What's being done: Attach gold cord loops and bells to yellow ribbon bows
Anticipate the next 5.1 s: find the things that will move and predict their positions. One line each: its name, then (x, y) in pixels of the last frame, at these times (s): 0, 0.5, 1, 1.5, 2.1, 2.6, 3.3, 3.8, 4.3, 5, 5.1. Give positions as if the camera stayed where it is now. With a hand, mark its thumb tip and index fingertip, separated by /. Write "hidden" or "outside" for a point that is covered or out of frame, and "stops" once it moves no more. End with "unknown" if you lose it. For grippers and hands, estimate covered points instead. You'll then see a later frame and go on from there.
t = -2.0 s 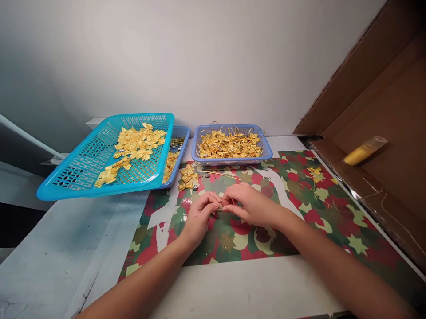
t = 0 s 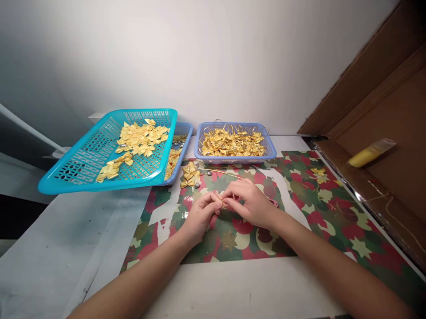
left hand: (223, 201)/(218, 210) (217, 194)/(216, 208) (219, 197)/(215, 210) (216, 195)/(214, 206) (218, 197)/(215, 210) (215, 193)/(212, 206) (213, 193)/(208, 207) (218, 202)/(213, 205) (228, 202)/(224, 211) (220, 194)/(222, 196) (220, 195)/(222, 197)
right hand: (226, 199)/(226, 205) (231, 198)/(228, 200) (222, 205)/(232, 214) (227, 212)/(231, 214) (224, 205)/(226, 215) (229, 206)/(228, 218) (234, 202)/(237, 214) (228, 195)/(227, 205) (222, 196)/(222, 206) (221, 202)/(220, 213) (221, 203)/(218, 213)

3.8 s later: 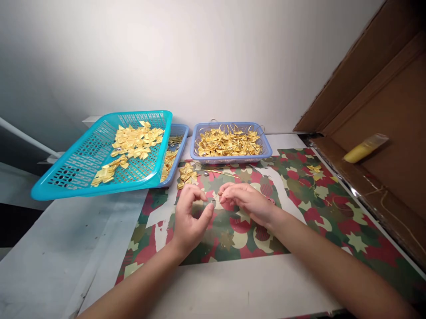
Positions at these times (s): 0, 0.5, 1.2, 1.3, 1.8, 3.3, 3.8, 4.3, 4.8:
pink thread snips: (264, 198) (264, 198) (264, 198) (264, 198) (264, 198) (251, 198) (239, 191) (232, 203) (228, 203)
needle with thin gold thread: (217, 196) (217, 198) (216, 199) (216, 199) (216, 197) (220, 204) (216, 201) (217, 202) (220, 202)
left hand: (214, 203)/(209, 206) (223, 202)/(221, 211) (216, 195)/(219, 196) (216, 195)/(218, 197) (211, 190)/(212, 194) (219, 199)/(221, 212) (214, 197)/(218, 209) (215, 197)/(219, 209) (218, 201)/(221, 216)
right hand: (224, 195)/(223, 205) (218, 196)/(218, 206) (217, 202)/(217, 213) (217, 203)/(215, 213) (220, 203)/(222, 213) (251, 204)/(255, 200) (233, 193)/(240, 201) (223, 208)/(236, 213) (225, 199)/(235, 207)

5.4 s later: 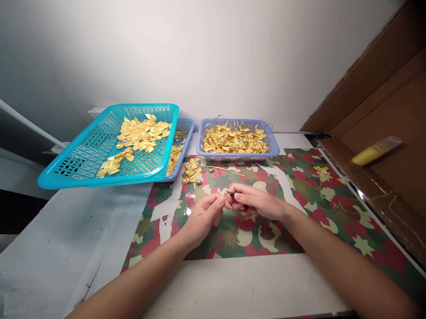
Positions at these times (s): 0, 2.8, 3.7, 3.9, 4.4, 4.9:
pink thread snips: (238, 200) hidden (250, 193) stops
yellow ribbon bow: (190, 177) (190, 177) (193, 176) (189, 177) (200, 186) (229, 193)
needle with thin gold thread: (226, 197) hidden (244, 174) (246, 170) (232, 186) (240, 192)
left hand: (224, 197)/(226, 211) (277, 257)/(263, 267) (194, 190)/(204, 182) (188, 187)/(192, 186) (196, 191)/(199, 191) (231, 197)/(228, 197)

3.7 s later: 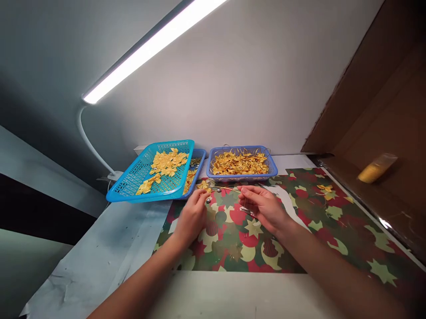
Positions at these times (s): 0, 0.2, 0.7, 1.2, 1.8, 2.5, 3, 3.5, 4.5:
yellow ribbon bow: (204, 194) (202, 196) (209, 203) (230, 206) (236, 209) stops
needle with thin gold thread: (240, 190) (241, 186) (233, 200) (243, 208) (241, 218) (241, 221) (241, 221) (242, 223) (243, 216)
left hand: (205, 205)/(213, 199) (200, 204)/(203, 204) (206, 207)/(209, 207) (233, 211)/(232, 212) (236, 216)/(236, 209) (237, 219)/(237, 211) (237, 219)/(237, 212) (239, 224)/(239, 214) (241, 225)/(241, 213)
right hand: (240, 189)/(239, 191) (243, 186)/(242, 187) (231, 197)/(234, 202) (244, 207)/(243, 210) (242, 220)/(239, 224) (243, 222)/(241, 228) (242, 221)/(240, 227) (242, 222)/(243, 230) (247, 217)/(242, 216)

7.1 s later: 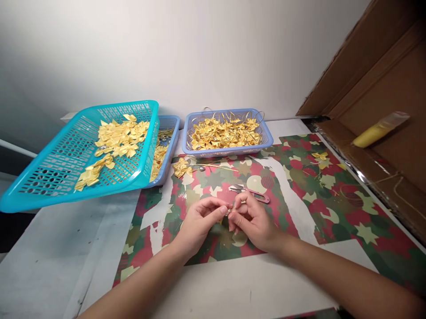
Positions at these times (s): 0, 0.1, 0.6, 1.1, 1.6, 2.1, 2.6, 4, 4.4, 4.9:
yellow ribbon bow: (225, 215) (225, 215) (225, 215) (218, 222) (223, 215) (225, 210) (224, 207) (225, 208) (227, 212) (224, 209)
small silver bell: (228, 211) (229, 213) (224, 223) (220, 231) (231, 222) stops
needle with thin gold thread: (230, 210) (231, 211) (228, 211) (242, 203) (229, 213) (232, 211) (230, 210) (230, 212) (231, 213) (232, 206)
left hand: (227, 206)/(228, 207) (230, 210)/(230, 213) (222, 213)/(223, 209) (215, 223)/(213, 218) (227, 214)/(224, 217) (229, 210)/(224, 213) (229, 211)/(222, 213) (222, 214)/(220, 220) (227, 218)/(226, 229) (221, 213)/(220, 219)
right hand: (230, 212)/(236, 213) (230, 213)/(236, 214) (232, 213)/(231, 216) (248, 197)/(244, 204) (232, 211)/(232, 224) (234, 204)/(233, 215) (234, 213)/(243, 225) (232, 212)/(240, 225) (232, 212)/(237, 226) (229, 213)/(237, 208)

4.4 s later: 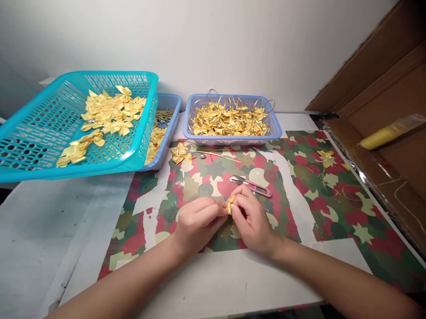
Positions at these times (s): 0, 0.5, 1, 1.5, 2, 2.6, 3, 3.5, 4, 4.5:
yellow ribbon bow: (230, 203) (227, 200) (228, 205) (227, 191) (220, 188) (218, 194) (220, 196) (223, 203) (223, 199) (222, 197)
small silver bell: (230, 212) (230, 212) (230, 212) (226, 200) (221, 192) (215, 191) hidden hidden hidden (217, 197)
needle with thin gold thread: (232, 205) (234, 198) (228, 200) (239, 182) (238, 172) (232, 170) (234, 171) (235, 174) (233, 174) (222, 182)
left hand: (227, 209)/(225, 220) (221, 203)/(220, 210) (225, 203)/(224, 214) (219, 195)/(220, 202) (218, 193)/(222, 191) (216, 193)/(219, 186) (224, 195)/(224, 189) (229, 207)/(224, 200) (225, 193)/(226, 192) (219, 186)/(224, 188)
right hand: (233, 204)/(237, 218) (230, 204)/(238, 200) (230, 198)/(229, 204) (248, 171)/(246, 176) (250, 134)/(254, 148) (248, 146)/(257, 142) (247, 145)/(256, 142) (247, 141)/(258, 142) (239, 151)/(243, 153) (219, 179)/(226, 178)

